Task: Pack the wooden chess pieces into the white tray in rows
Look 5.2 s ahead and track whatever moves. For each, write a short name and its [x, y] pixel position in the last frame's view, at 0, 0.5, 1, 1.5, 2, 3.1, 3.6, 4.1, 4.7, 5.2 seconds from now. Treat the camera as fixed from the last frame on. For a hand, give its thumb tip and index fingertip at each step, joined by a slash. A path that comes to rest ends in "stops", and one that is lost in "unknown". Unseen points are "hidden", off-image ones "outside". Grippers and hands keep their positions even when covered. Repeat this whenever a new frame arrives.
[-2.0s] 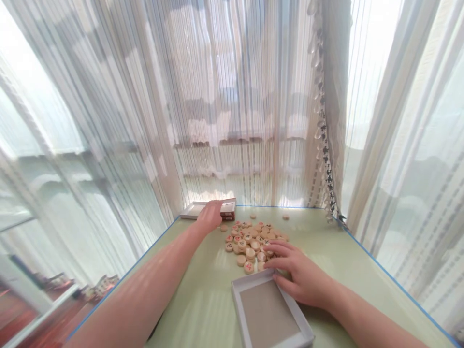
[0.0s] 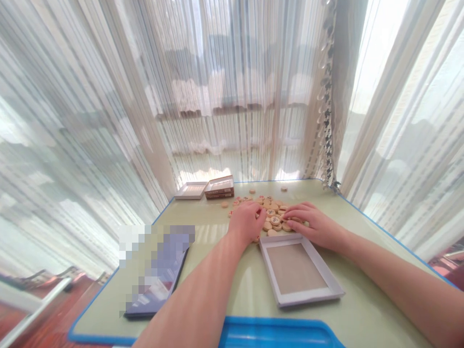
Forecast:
white shallow tray: [298, 269] [298, 269] [298, 269] [298, 269] [298, 269] [296, 269] [295, 269] [285, 259] stops
left hand: [263, 210]/[262, 219] [262, 210]/[261, 220] [261, 208]/[260, 218] [257, 203]/[257, 206] [253, 205]/[253, 207] [255, 207]/[255, 211] [255, 207]/[256, 210] [252, 207]/[253, 209] [264, 227]/[269, 232] [229, 210]/[235, 206]
right hand: [289, 224]/[282, 221] [295, 218]/[289, 218] [295, 216]/[288, 215] [294, 224]/[288, 219] [295, 230]/[292, 225] [291, 239]/[295, 239] [289, 237]/[296, 238] [289, 228]/[293, 231] [294, 219]/[293, 218] [298, 215]/[292, 215]

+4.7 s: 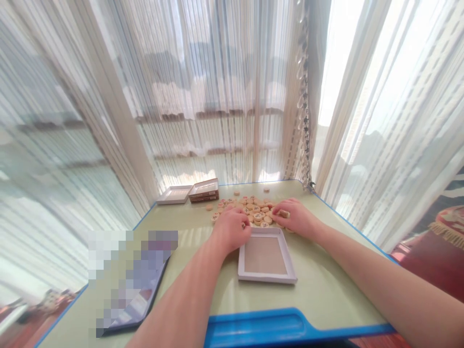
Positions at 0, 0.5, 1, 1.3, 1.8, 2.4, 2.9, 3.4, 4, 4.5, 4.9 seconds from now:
left hand: [246, 226]/[250, 230] [213, 212]/[218, 207] [210, 212]/[215, 206] [212, 211]/[214, 201] [214, 212]/[218, 203] [220, 210]/[225, 208] [218, 210]/[219, 212] [206, 208]/[207, 205] [237, 222]/[244, 220] [243, 220]/[244, 221] [237, 211]/[233, 223]

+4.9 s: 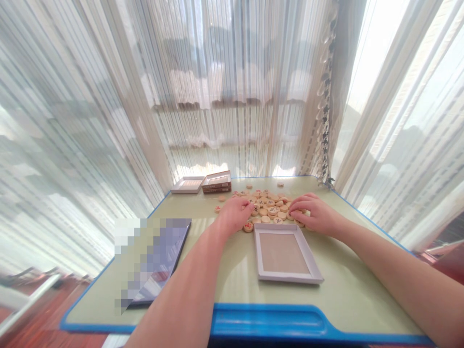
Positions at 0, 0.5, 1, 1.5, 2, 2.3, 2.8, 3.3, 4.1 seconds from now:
left hand: [251, 204]/[247, 216] [246, 210]/[242, 218] [229, 201]/[229, 204] [229, 201]/[228, 202] [229, 197]/[231, 201] [232, 195]/[234, 199] [243, 202]/[241, 201] [247, 201]/[245, 205] [217, 196]/[218, 201]
right hand: [292, 213]/[289, 216] [293, 213]/[290, 216] [294, 212]/[290, 216] [271, 214]/[268, 215] [247, 204]/[242, 196] [252, 202]/[247, 196] [259, 202]/[254, 199] [257, 201]/[251, 196] [241, 199]/[242, 197]

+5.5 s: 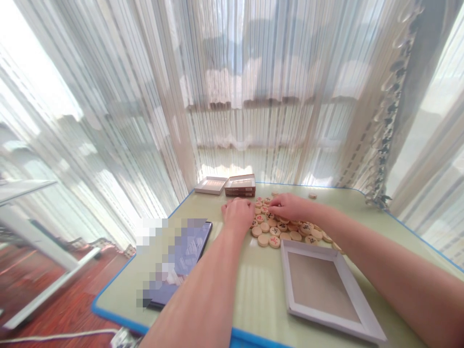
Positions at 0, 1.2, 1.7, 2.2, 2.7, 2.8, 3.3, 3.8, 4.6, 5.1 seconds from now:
left hand: [252, 202]/[252, 206] [247, 205]/[252, 200] stops
right hand: [270, 209]/[274, 217] [265, 214]/[261, 212] [263, 216]/[259, 215] [265, 210]/[265, 215] [271, 237]/[264, 233] [270, 237]/[262, 232] [270, 235]/[270, 228] [269, 239]/[267, 233] [275, 236]/[273, 228] [268, 229]/[267, 228]

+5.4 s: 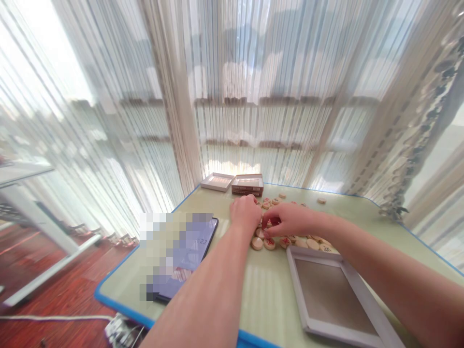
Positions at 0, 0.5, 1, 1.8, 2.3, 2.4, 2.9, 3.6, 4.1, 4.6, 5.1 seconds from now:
right hand: [267, 236]/[269, 234] [259, 239]/[267, 238] [267, 235]/[271, 235] [272, 245]/[266, 240] [264, 255]/[258, 246] [260, 256]/[256, 247] [268, 237]/[278, 241] [283, 225]/[279, 223] [281, 222]/[288, 228] [289, 219]/[287, 217] [279, 229]/[283, 221]

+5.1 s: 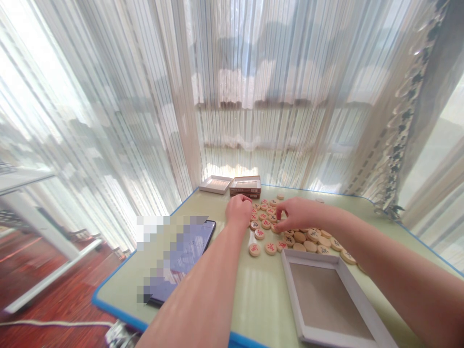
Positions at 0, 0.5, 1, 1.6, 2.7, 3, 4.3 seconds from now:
left hand: [246, 205]/[252, 204] [246, 205]/[252, 205] [246, 205]/[252, 205] [247, 205]/[252, 205] [246, 202]/[250, 201] [242, 201]/[244, 196] [285, 255]/[276, 258]
right hand: [277, 230]/[281, 223] [280, 231]/[281, 227] [278, 229]/[277, 226] [274, 220]/[285, 225] [280, 233]/[277, 227] [277, 227]/[276, 223] [297, 267]/[298, 264]

